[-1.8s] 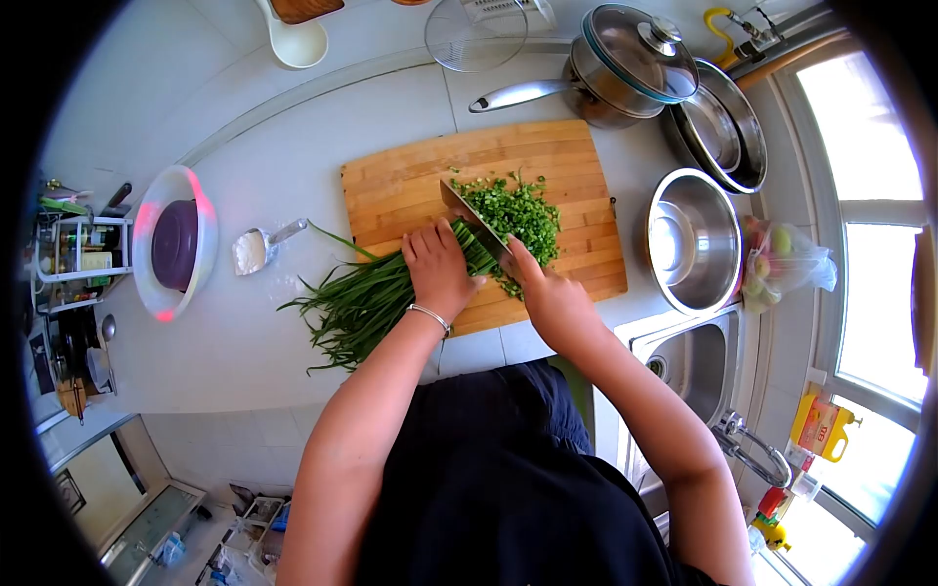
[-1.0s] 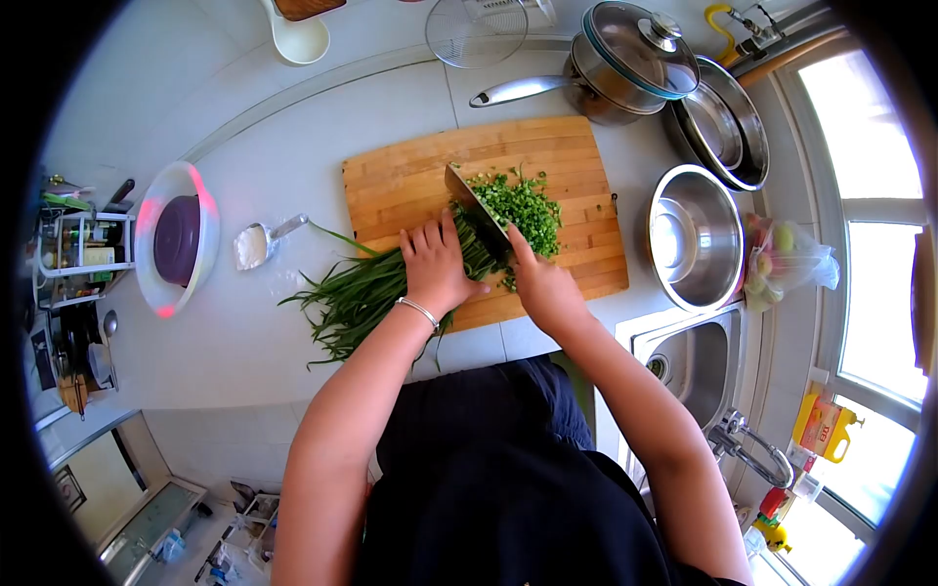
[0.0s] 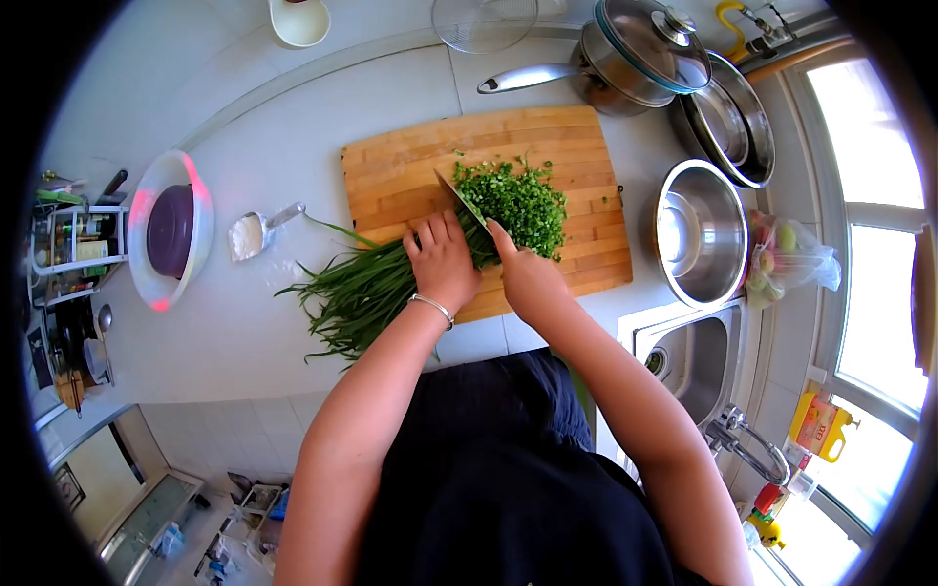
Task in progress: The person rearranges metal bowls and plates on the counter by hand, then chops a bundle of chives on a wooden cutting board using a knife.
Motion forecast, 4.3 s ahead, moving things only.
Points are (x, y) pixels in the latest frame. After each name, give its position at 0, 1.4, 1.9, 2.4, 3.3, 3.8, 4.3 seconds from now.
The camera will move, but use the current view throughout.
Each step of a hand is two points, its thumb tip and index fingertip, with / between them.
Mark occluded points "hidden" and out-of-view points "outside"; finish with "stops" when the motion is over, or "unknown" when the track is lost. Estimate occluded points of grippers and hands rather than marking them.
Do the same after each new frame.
steel cleaver knife: (469, 209) (478, 230) (459, 209) (468, 222) (496, 203) (483, 205) (488, 202)
bundle of long green chives: (381, 281) (376, 287) (373, 287) (373, 289) (378, 294) (376, 294) (392, 299)
left hand: (469, 269)/(443, 212) (471, 274)/(435, 212) (472, 273)/(437, 213) (468, 277)/(433, 218) (465, 265)/(468, 254) (457, 263)/(445, 260) (430, 263)/(417, 261)
right hand: (517, 276)/(498, 222) (534, 297)/(516, 246) (502, 269)/(492, 225) (522, 289)/(503, 239) (528, 268)/(531, 219) (519, 268)/(518, 219) (523, 265)/(523, 215)

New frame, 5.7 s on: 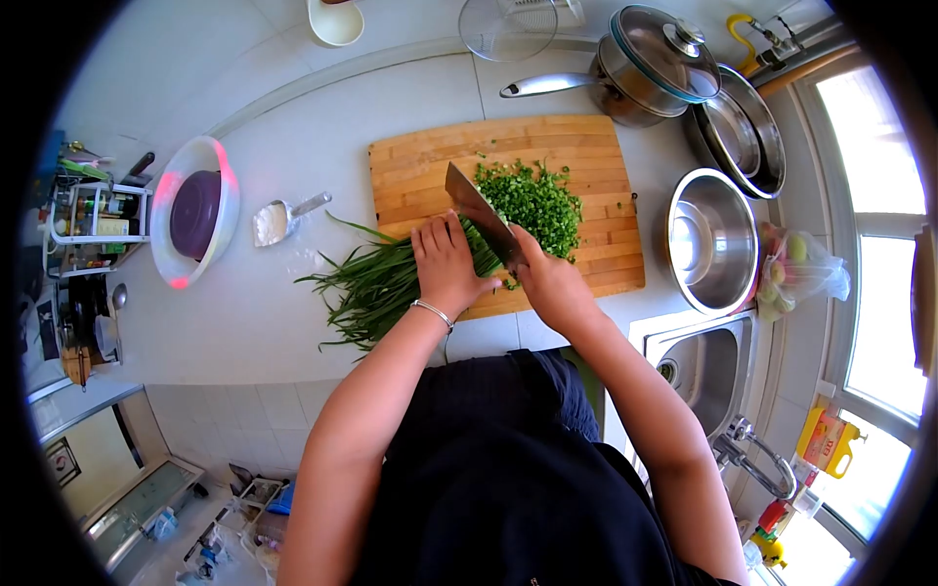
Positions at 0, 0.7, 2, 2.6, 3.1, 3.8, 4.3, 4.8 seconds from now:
steel cleaver knife: (484, 214) (483, 219) (476, 209) (461, 215) (470, 229) (480, 213) (487, 219) (476, 211)
right hand: (524, 268)/(520, 225) (534, 280)/(517, 235) (515, 273)/(505, 229) (508, 278)/(492, 233) (521, 288)/(505, 245) (519, 265)/(511, 226) (542, 280)/(524, 235) (521, 269)/(508, 225)

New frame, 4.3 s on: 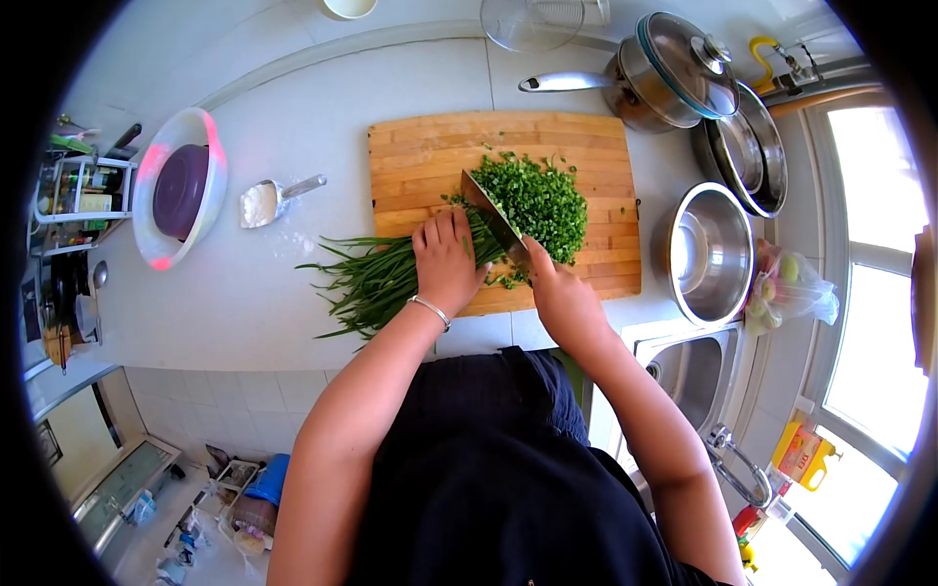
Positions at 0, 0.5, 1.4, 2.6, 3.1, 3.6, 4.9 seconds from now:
steel cleaver knife: (494, 217) (482, 207) (484, 205) (478, 219) (480, 215) (465, 214) (476, 208)
right hand: (546, 284)/(531, 237) (523, 270)/(514, 225) (528, 271)/(517, 228) (529, 284)/(514, 241) (526, 278)/(515, 235) (508, 277)/(498, 236) (523, 269)/(509, 224)

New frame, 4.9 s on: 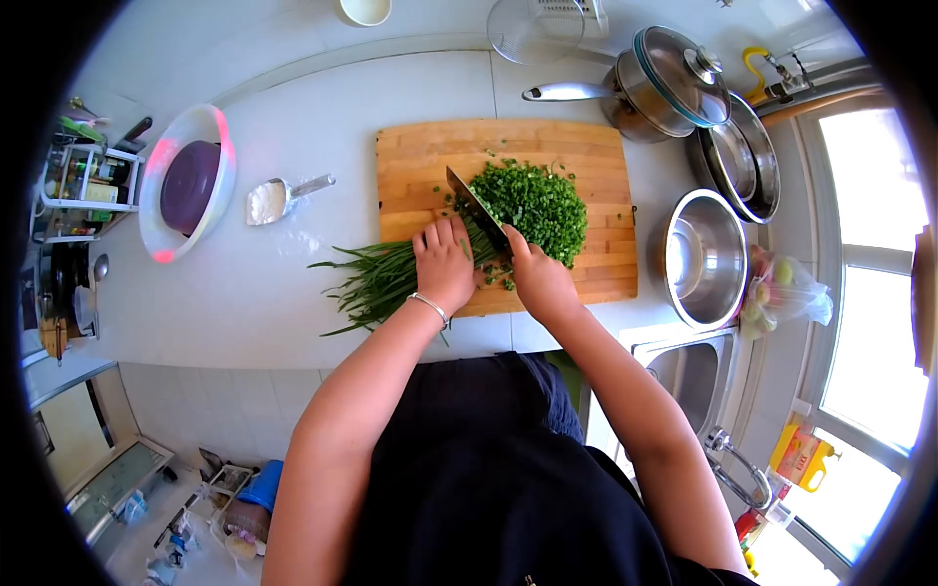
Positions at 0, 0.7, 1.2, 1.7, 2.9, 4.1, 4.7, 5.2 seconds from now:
steel cleaver knife: (479, 209) (491, 228) (468, 209) (483, 229) (474, 212) (471, 230) (470, 228) (455, 216)
right hand: (524, 270)/(511, 225) (538, 283)/(525, 245) (509, 271)/(500, 230) (531, 288)/(519, 251) (510, 273)/(504, 235) (516, 289)/(504, 251) (513, 285)/(505, 246) (490, 273)/(486, 236)

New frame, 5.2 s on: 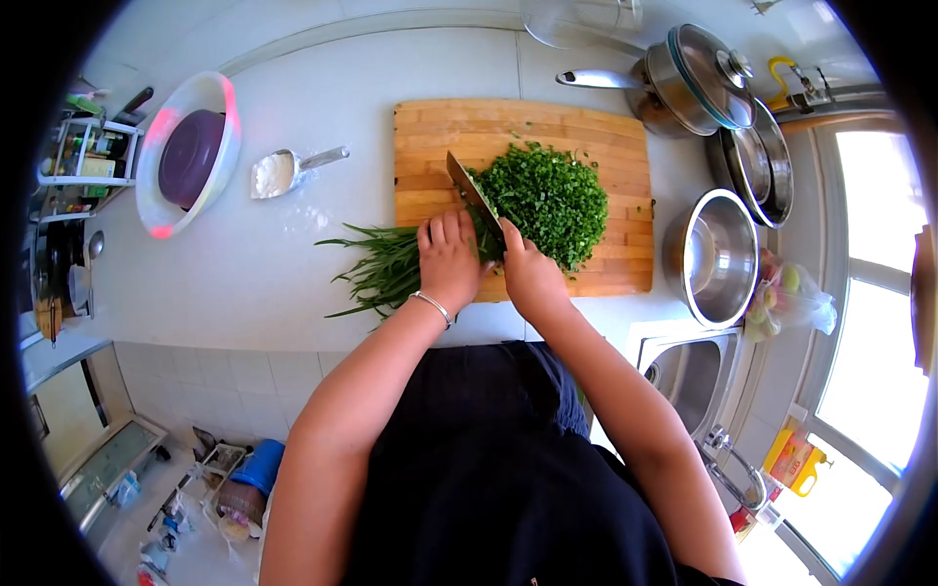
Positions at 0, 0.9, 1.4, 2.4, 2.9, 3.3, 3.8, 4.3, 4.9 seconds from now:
steel cleaver knife: (476, 198) (481, 202) (477, 210) (467, 209) (480, 214) (479, 207) (481, 205) (472, 211) (496, 206)
left hand: (488, 263)/(461, 209) (485, 268)/(456, 212) (480, 267)/(455, 216) (478, 269)/(455, 224) (473, 270)/(459, 229) (469, 252)/(464, 230) unknown
right hand: (510, 259)/(508, 220) (516, 266)/(512, 229) (517, 273)/(510, 237) (507, 274)/(499, 236) (515, 269)/(512, 234) (519, 268)/(510, 231) (516, 268)/(511, 230) (513, 268)/(503, 231) (535, 263)/(530, 227)

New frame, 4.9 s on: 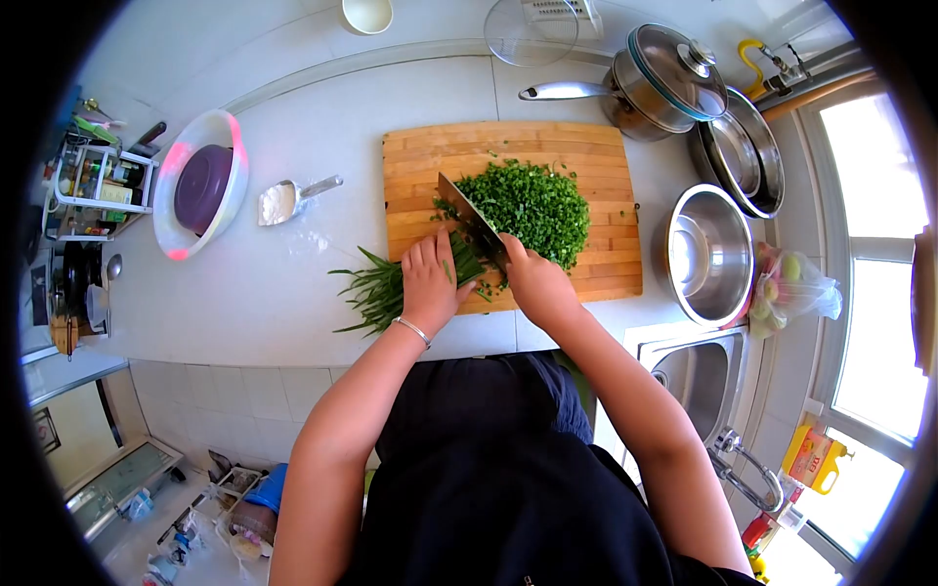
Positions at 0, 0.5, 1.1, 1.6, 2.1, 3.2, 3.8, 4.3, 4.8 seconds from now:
steel cleaver knife: (473, 220) (474, 230) (473, 213) (470, 231) (463, 213) (469, 242) (467, 226) (446, 218) (466, 219)
left hand: (467, 282)/(441, 229) (470, 283)/(442, 236) (470, 273)/(444, 229) (471, 272)/(446, 233) (478, 280)/(442, 233) (469, 280)/(437, 237) (470, 270)/(437, 229) (469, 272)/(438, 231) (447, 258)/(436, 230)
right hand: (515, 270)/(507, 237) (520, 287)/(508, 252) (514, 270)/(510, 237) (515, 284)/(504, 253) (502, 266)/(501, 239) (515, 292)/(507, 265) (510, 275)/(508, 249) (491, 272)/(485, 244) (506, 270)/(506, 243)

